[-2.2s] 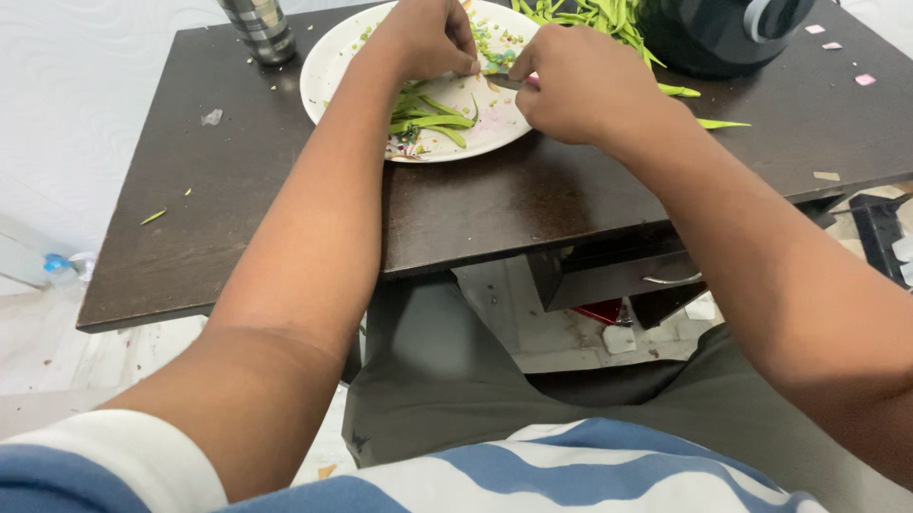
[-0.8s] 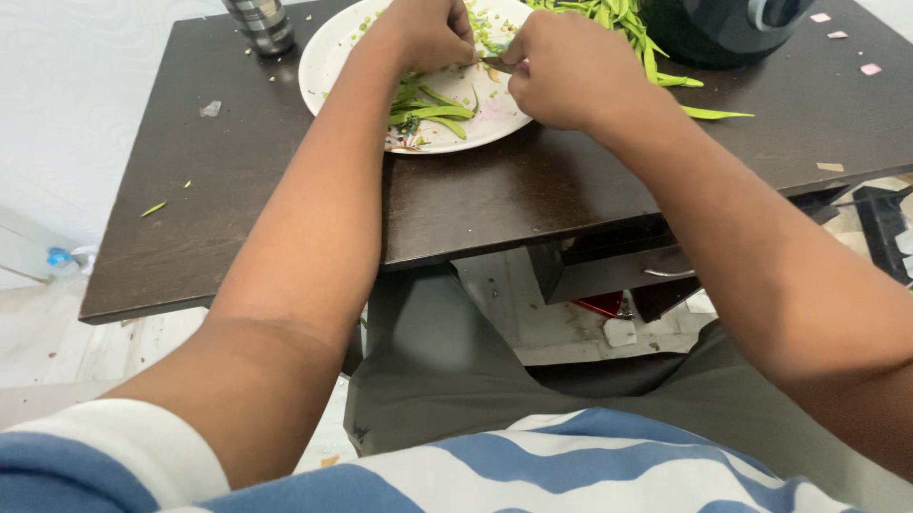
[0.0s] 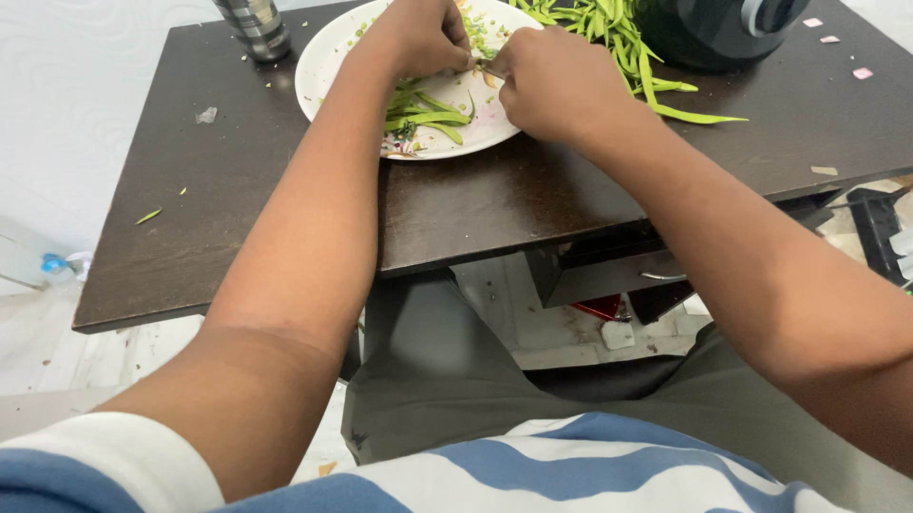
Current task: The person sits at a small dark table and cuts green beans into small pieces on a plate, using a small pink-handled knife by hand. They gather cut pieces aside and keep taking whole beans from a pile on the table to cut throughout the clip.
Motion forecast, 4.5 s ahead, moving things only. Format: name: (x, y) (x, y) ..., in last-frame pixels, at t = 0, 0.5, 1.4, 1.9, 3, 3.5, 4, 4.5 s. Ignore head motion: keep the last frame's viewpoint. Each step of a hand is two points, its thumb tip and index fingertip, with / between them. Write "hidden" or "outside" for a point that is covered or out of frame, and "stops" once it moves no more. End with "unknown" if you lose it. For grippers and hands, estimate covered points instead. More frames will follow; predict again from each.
small pink-handled knife: (495, 70) (506, 62) (505, 77) (509, 61) (516, 59) (506, 59) (493, 69) (486, 70)
short green bean piece: (475, 61) (474, 63) (472, 66) (472, 62) (467, 54) (460, 45) (464, 51) hidden
left hand: (463, 66)/(456, 54) (460, 65)/(452, 54) (460, 66)/(456, 56) (457, 67)/(448, 55) (457, 47)/(459, 42) (455, 38)/(454, 36) (458, 48)/(456, 39) (457, 46)/(464, 39)
right hand: (519, 88)/(504, 77) (520, 70)/(504, 56) (526, 86)/(505, 72) (523, 70)/(502, 57) (537, 70)/(515, 55) (522, 68)/(502, 51) (518, 85)/(514, 85) (510, 83)/(501, 81)

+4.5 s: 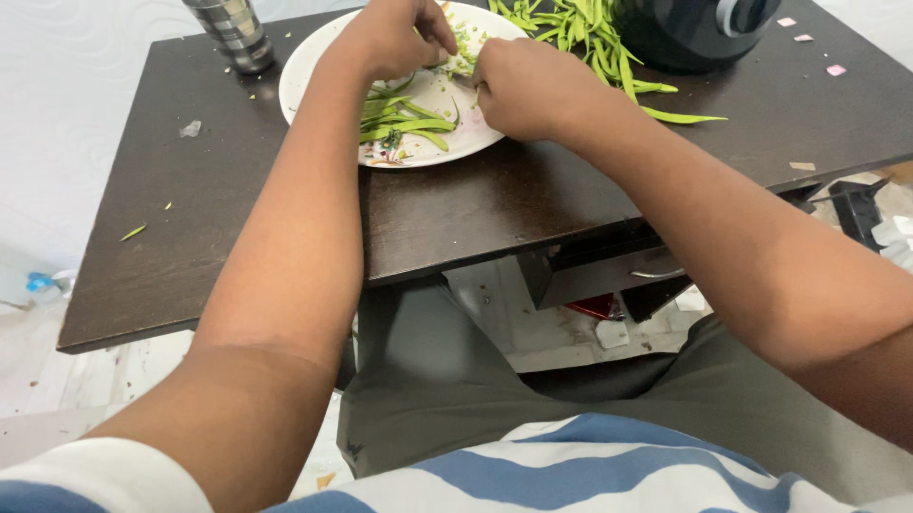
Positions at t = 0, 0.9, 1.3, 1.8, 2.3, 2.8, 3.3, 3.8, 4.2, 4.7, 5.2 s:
small pink-handled knife: (469, 80) (526, 71) (531, 71) (537, 56) (532, 50) (531, 42) (539, 36) (535, 37) (522, 43) (527, 39) (539, 34)
small bunch of green beans: hidden (398, 96) (398, 96) (404, 72) (436, 8) outside (438, 9) (430, 23) (433, 31) (447, 20) (448, 33)
left hand: (441, 57)/(448, 49) outside (379, 82)/(404, 67) (405, 61)/(402, 55) (409, 25)/outside outside/(436, 9) (440, 8)/outside (442, 26)/(433, 12) (448, 40)/(437, 16) (457, 31)/(450, 3) (448, 48)/(443, 26)
right hand: (493, 91)/(485, 90) (529, 79)/(516, 64) (536, 80)/(525, 63) (541, 61)/(533, 40) (541, 58)/(534, 39) (542, 57)/(539, 23) (541, 42)/(543, 17) (538, 41)/(535, 27) (528, 47)/(526, 31) (531, 41)/(531, 28) (540, 36)/(544, 16)

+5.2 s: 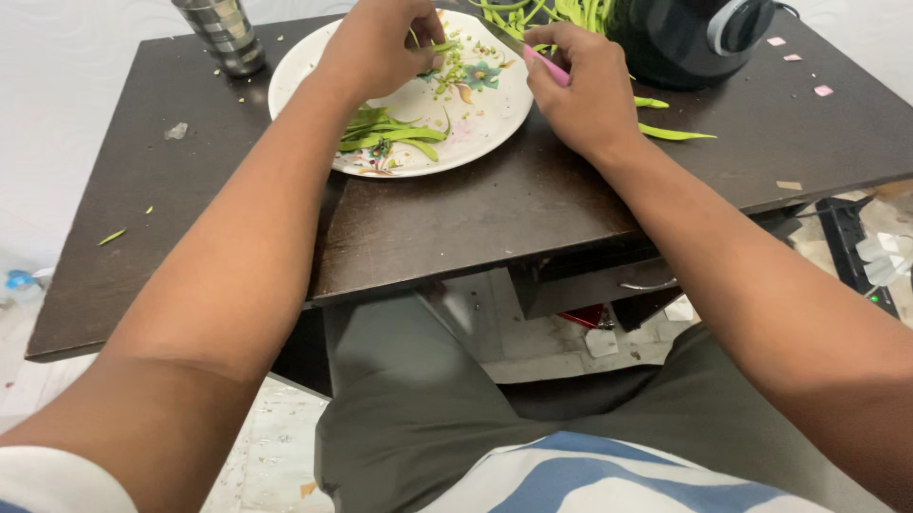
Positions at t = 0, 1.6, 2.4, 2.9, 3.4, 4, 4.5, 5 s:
small pink-handled knife: (526, 53) (513, 55) (521, 52) (511, 55) (517, 88) (512, 94) (504, 92) (501, 81)
small bunch of green beans: (435, 48) hidden (403, 27) (415, 102) (433, 95) (450, 82) (452, 82) (457, 77)
right hand: (528, 54)/(532, 34) (523, 64)/(515, 44) (527, 108)/(507, 76) (517, 61)/(506, 41) (519, 93)/(508, 72) (517, 98)/(504, 81) (513, 98)/(495, 82) (509, 91)/(494, 78)

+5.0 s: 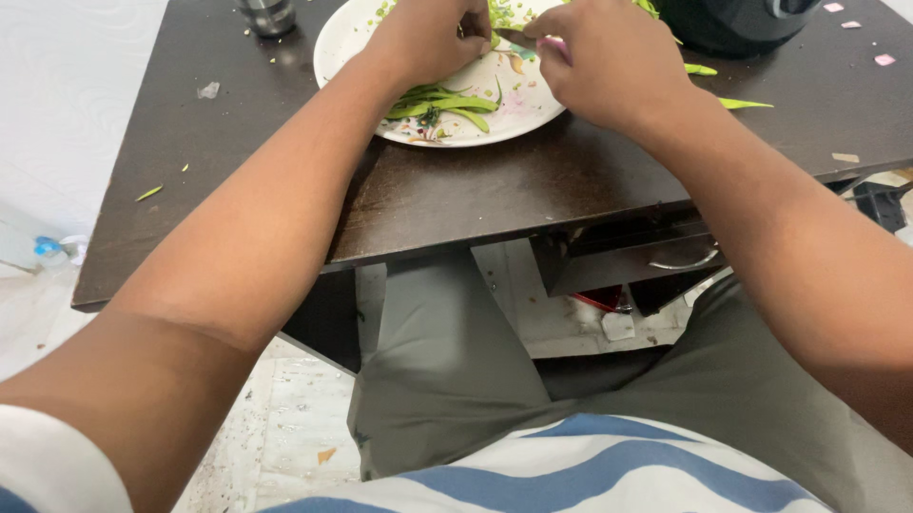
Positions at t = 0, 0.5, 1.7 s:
small pink-handled knife: (539, 43) (544, 41) (537, 64)
small bunch of green beans: (491, 41) (493, 54) (505, 54)
right hand: (547, 53)/(532, 40) (553, 51)/(541, 35) (543, 72)/(522, 58)

